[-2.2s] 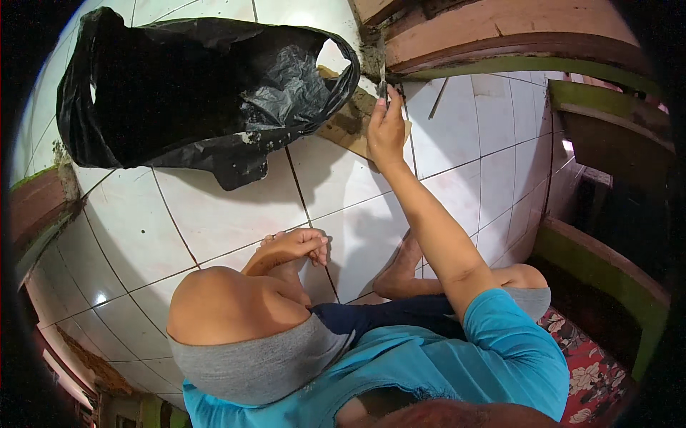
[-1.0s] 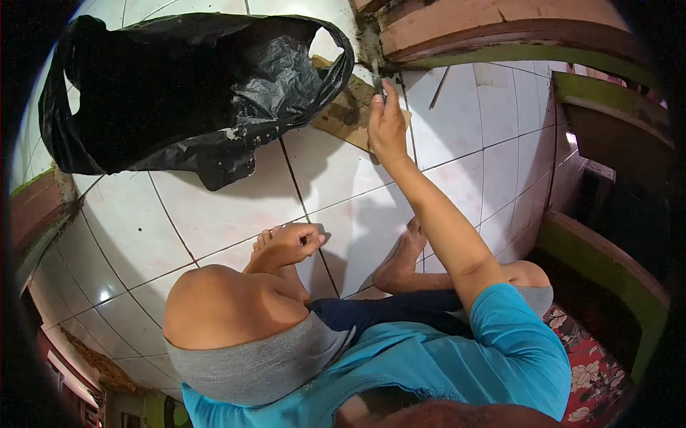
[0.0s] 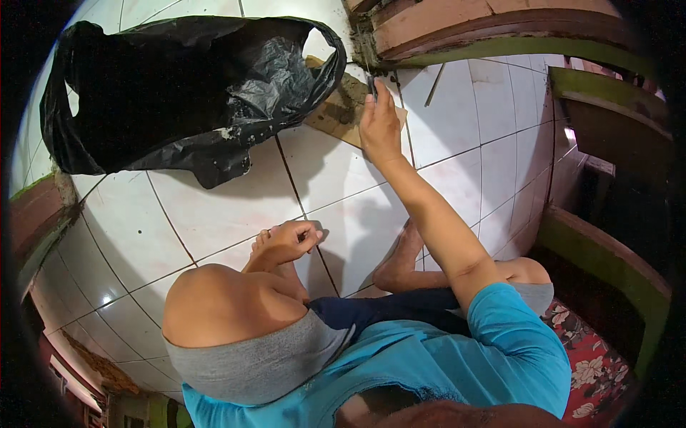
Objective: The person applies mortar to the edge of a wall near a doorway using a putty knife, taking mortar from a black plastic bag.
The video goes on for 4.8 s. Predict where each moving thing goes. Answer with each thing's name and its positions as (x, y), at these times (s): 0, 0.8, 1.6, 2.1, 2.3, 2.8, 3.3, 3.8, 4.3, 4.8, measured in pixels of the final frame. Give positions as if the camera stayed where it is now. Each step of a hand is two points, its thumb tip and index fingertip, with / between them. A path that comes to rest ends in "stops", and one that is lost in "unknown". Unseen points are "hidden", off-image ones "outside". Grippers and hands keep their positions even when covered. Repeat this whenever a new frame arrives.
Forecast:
putty knife with black handle: (370, 77) (384, 76) (399, 77) (418, 88) (408, 86) (418, 73) (418, 74) (416, 70) (411, 72) (411, 79)
left hand: (319, 234)/(311, 244) (313, 234)/(306, 244) (292, 231)/(285, 240) (310, 235)/(297, 241) (310, 235)/(298, 241) stops
right hand: (370, 97)/(381, 80) (380, 97)/(384, 85) (411, 89)/(406, 85) (431, 98)/(424, 86) (428, 95)/(420, 84) (432, 85)/(429, 76) (438, 86)/(436, 79) (429, 80)/(428, 75) (427, 82)/(428, 79) (428, 85)/(427, 84)

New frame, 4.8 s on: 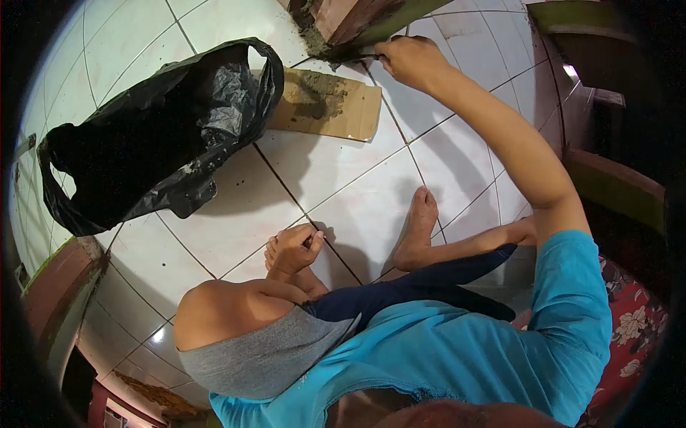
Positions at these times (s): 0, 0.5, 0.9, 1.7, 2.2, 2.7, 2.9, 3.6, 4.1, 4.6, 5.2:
putty knife with black handle: (369, 56) (364, 45) (357, 46) (342, 62) (337, 68) (330, 67) (340, 63) (337, 69) (326, 71) (338, 67) (334, 69)
right hand: (387, 56)/(387, 55) (382, 47)/(383, 45) (377, 45)/(377, 43) (354, 67)/(355, 59) (350, 76)/(351, 69) (340, 76)/(341, 67) (347, 75)/(348, 66) (343, 89)/(343, 79) (336, 84)/(338, 75) (343, 78)/(346, 67) (344, 85)/(346, 74)

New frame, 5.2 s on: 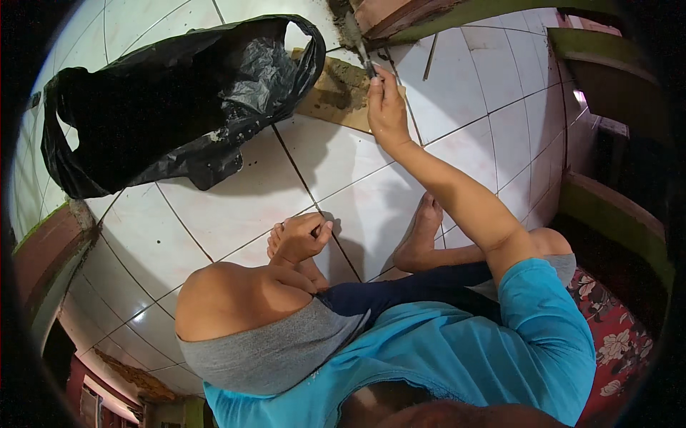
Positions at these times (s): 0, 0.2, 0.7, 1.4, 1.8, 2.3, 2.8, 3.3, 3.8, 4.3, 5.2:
putty knife with black handle: (367, 62) (374, 59) (363, 59) (366, 55) (370, 54) (248, 87) (214, 97) (210, 106) (211, 111) (213, 112) (198, 117)
right hand: (374, 79)/(377, 69) (380, 77)/(381, 67) (368, 76)/(371, 65) (371, 71)/(374, 60) (383, 73)/(385, 57) (298, 74)/(274, 66) (234, 87)/(230, 88) (235, 94)/(224, 91) (236, 102)/(228, 97) (234, 105)/(225, 100) (229, 113)/(217, 102)

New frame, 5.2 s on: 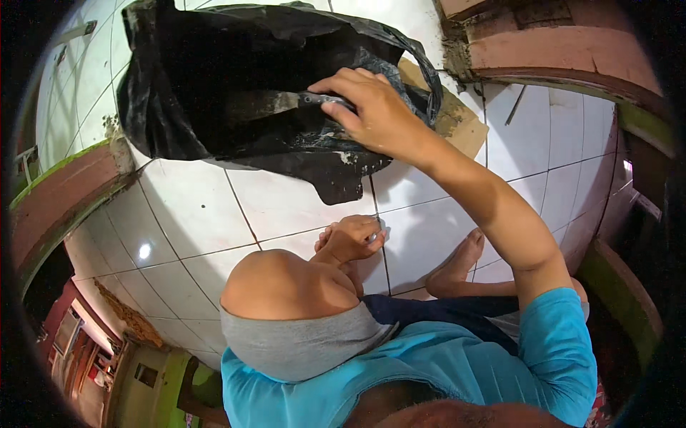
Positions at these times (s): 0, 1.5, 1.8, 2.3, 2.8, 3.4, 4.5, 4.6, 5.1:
putty knife with black handle: (294, 101) (463, 100) (476, 103) (470, 97) (458, 89) (469, 92) (456, 94) (457, 93) (460, 90)
right hand: (330, 108)/(319, 92) (468, 121)/(464, 113) (484, 123)/(475, 116) (475, 117)/(468, 114) (463, 108)/(457, 108) (472, 110)/(467, 104) (462, 115)/(457, 110) (462, 112)/(459, 107) (466, 111)/(462, 104)

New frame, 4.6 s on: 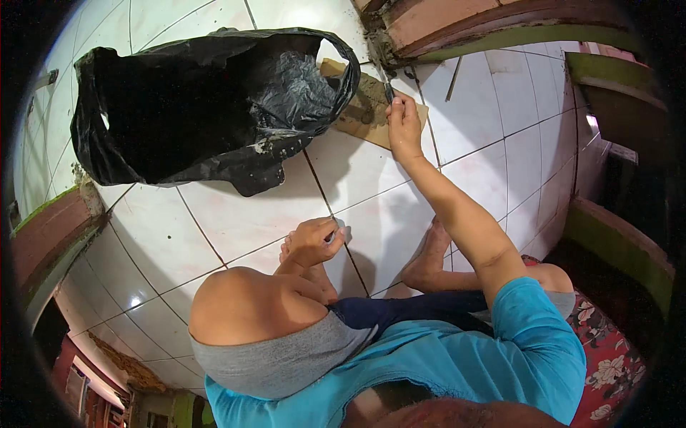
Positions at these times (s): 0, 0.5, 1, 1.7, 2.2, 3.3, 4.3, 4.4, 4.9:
putty knife with black handle: (387, 82) (389, 78) (393, 75) (380, 60) (375, 20) (383, 13) (386, 9) (383, 12) (379, 11)
right hand: (396, 99)/(393, 96) (398, 97)/(395, 92) (397, 94)/(393, 88) (379, 78)/(382, 74) (396, 19)/(394, 10) (404, 9)/(410, 8) outside (409, 4)/(416, 3) (398, 4)/(403, 2)

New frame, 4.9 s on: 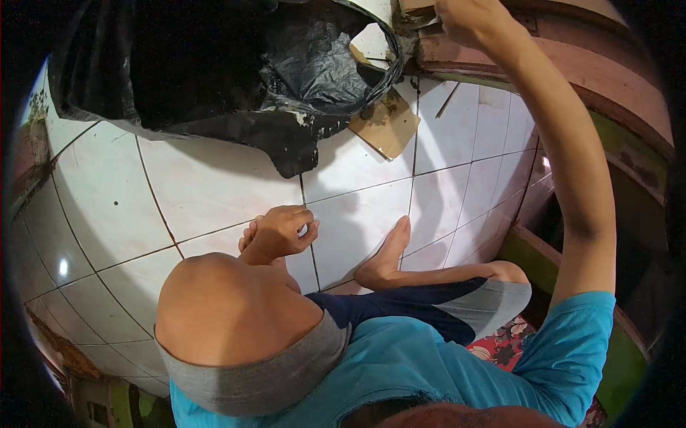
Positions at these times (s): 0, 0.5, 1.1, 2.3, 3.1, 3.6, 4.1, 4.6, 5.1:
putty knife with black handle: (429, 20) (444, 27) (406, 88) (416, 82) (421, 48) (425, 24) (441, 22) (426, 24) (422, 22)
right hand: (451, 23)/(454, 23) (461, 44)/(459, 36) (410, 110)/(414, 98) (415, 104)/(422, 85) (434, 51)/(436, 47) (444, 23)/(449, 20) (462, 15)/(473, 16) (448, 20)/(454, 18) (444, 14)/(455, 17)

